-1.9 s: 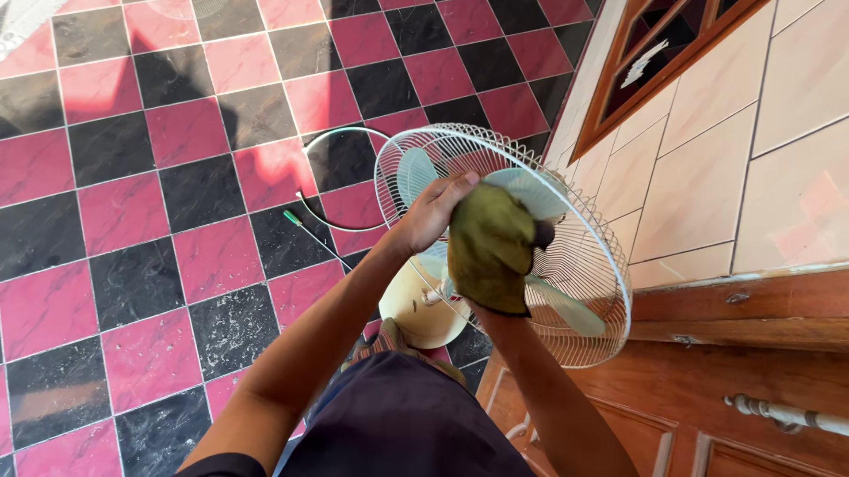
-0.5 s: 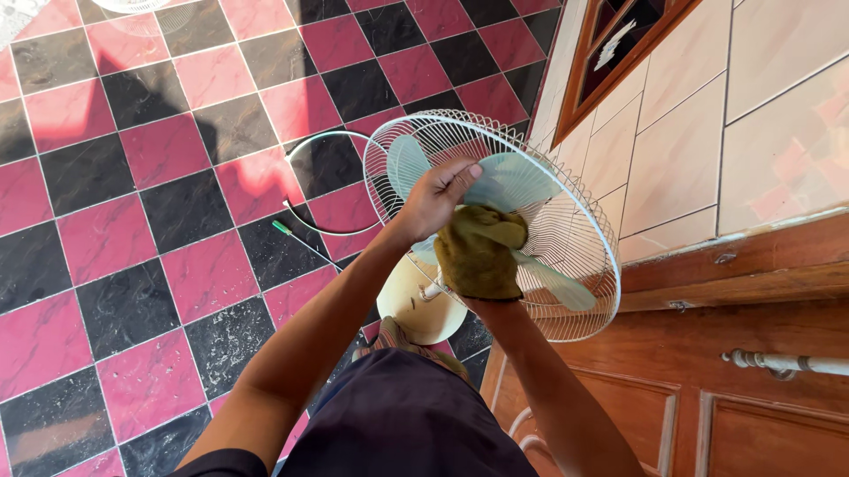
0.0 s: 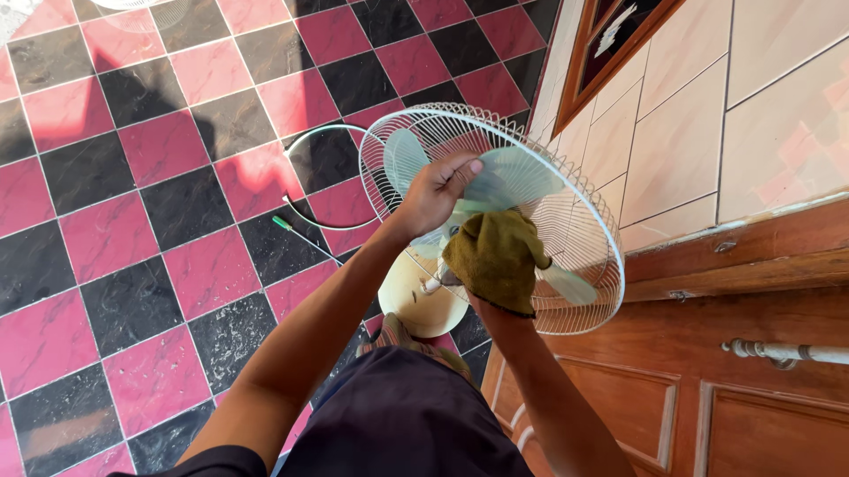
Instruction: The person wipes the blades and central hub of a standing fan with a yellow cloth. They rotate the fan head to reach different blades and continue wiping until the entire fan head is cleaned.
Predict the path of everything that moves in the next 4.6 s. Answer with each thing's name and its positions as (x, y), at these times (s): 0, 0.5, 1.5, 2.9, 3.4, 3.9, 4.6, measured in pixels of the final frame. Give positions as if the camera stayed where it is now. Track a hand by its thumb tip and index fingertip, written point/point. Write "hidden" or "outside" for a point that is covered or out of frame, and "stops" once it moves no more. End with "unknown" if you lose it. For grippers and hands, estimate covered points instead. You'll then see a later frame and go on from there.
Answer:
yellow-green cloth: (496, 258) (528, 233) (484, 256) (454, 239) (445, 242) (432, 266) (403, 240)
standing fan with light blue blades: (480, 223) (481, 228) (486, 225) (461, 213) (464, 208) (472, 233) (483, 248)
left hand: (476, 167)/(485, 169) (481, 168)/(490, 173) (484, 169)/(490, 174) (470, 175)/(482, 175) (461, 163)/(476, 165) (455, 185)/(470, 189) (440, 186)/(450, 197)
right hand: (465, 241)/(475, 229) (484, 217)/(495, 203) (458, 248)/(471, 232) (426, 224)/(449, 196) (414, 221)/(445, 199) (401, 241)/(423, 220) (399, 214)/(422, 200)

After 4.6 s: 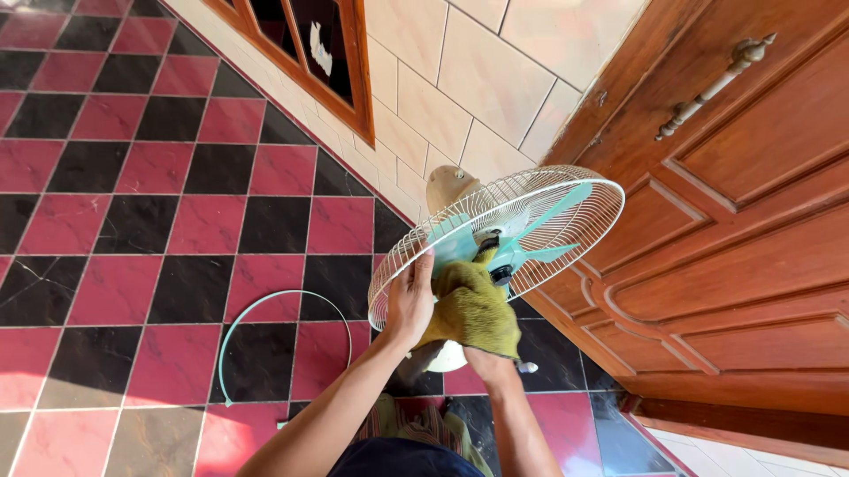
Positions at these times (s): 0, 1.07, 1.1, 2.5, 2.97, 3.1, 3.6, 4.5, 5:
yellow-green cloth: (472, 309) (521, 280) (522, 281) (473, 263) (466, 291) (468, 281) (455, 298) (496, 284) (480, 293)
left hand: (425, 255)/(430, 251) (467, 304)/(458, 298) (473, 304)/(464, 294) (448, 230)/(450, 217) (439, 232)/(453, 208) (433, 234)/(441, 221) (434, 229)/(439, 213) (475, 316)/(471, 305) (520, 207)/(525, 186)
right hand: (449, 301)/(448, 276) (500, 265)/(500, 259) (499, 264)/(498, 259) (426, 275)/(440, 238) (429, 299)/(436, 267) (433, 286)/(440, 256) (423, 308)/(426, 277) (466, 276)/(473, 261) (455, 303)/(459, 287)

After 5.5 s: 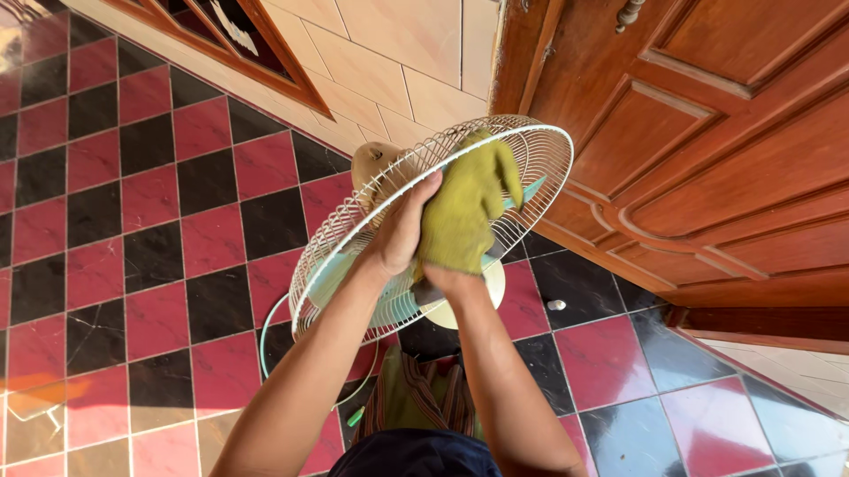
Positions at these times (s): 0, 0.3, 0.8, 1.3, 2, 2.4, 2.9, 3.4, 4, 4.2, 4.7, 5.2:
yellow-green cloth: (467, 201) (455, 236) (481, 212) (465, 295) (490, 259) (467, 282) (482, 265) (493, 282) (537, 279) (538, 279) (536, 310) (537, 288)
standing fan with light blue blades: (432, 231) (429, 227) (442, 230) (446, 232) (452, 227) (451, 227) (447, 230) (458, 230) (402, 246) stops
left hand: (432, 173)/(456, 167) (433, 174)/(471, 168) (454, 186)/(482, 177) (461, 185)/(489, 157) (445, 191)/(486, 187) (437, 188)/(477, 181) (438, 200)/(474, 178) (467, 210)/(461, 172) (475, 277)/(463, 237) (486, 289)/(463, 254) (502, 322)/(494, 299) (473, 311)/(465, 297)
right hand: (419, 218)/(432, 177) (415, 255)/(432, 213) (426, 217)/(455, 179) (440, 328)/(449, 291) (464, 251)/(468, 239) (428, 294)/(426, 273) (447, 264)/(457, 249) (505, 262)/(497, 236) (534, 265)/(517, 252) (538, 279)/(528, 253) (557, 270)/(529, 275) (561, 245)/(544, 251)

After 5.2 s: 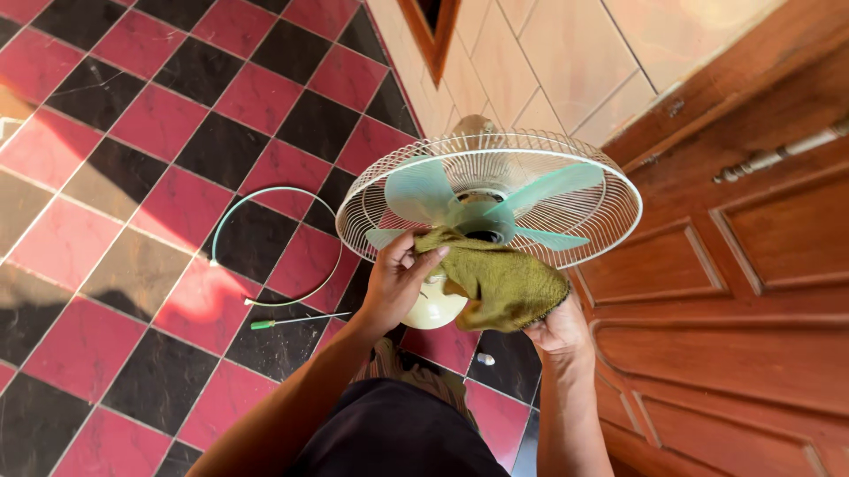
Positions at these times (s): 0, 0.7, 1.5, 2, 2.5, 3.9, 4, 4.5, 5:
yellow-green cloth: (497, 281) (450, 241) (414, 209) (415, 228) (415, 238) (432, 308) (441, 314) (488, 336) (508, 342)
left hand: (443, 252)/(445, 240) (391, 244)/(388, 222) (384, 208)/(374, 195) (394, 226)/(380, 212) (390, 236)/(379, 230) (393, 312)/(386, 309) (402, 324)/(396, 314) (479, 358)/(467, 327) (507, 338)/(506, 322)
right hand: (536, 271)/(521, 266) (495, 246)/(486, 231) (444, 204)/(442, 197) (432, 231)/(435, 223) (436, 243)/(436, 237) (453, 290)/(450, 280) (458, 295)/(453, 286) (499, 328)/(494, 309) (527, 315)/(521, 301)

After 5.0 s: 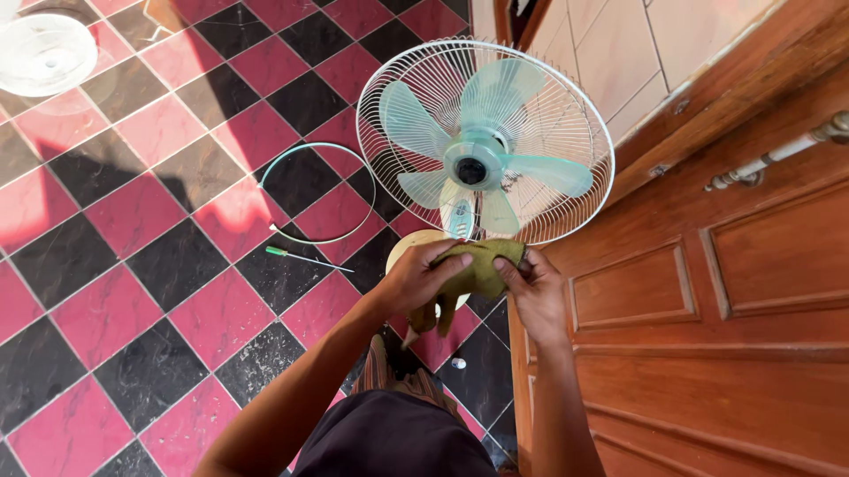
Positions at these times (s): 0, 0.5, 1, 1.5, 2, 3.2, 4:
yellow-green cloth: (471, 274) (460, 281) (428, 261) (385, 242) (334, 177) (318, 128) (267, 118)
left hand: (469, 259)/(475, 251) (468, 258)/(479, 254) (435, 264)/(438, 229) (362, 235)/(367, 213) (310, 164)/(326, 141) (309, 112)/(343, 94) (283, 108)/(320, 68)
right hand: (499, 262)/(500, 250) (486, 280)/(490, 238) (456, 243)/(451, 232) (408, 230)/(408, 215) (367, 176)/(370, 163) (363, 248)/(413, 248) (335, 257)/(387, 254)

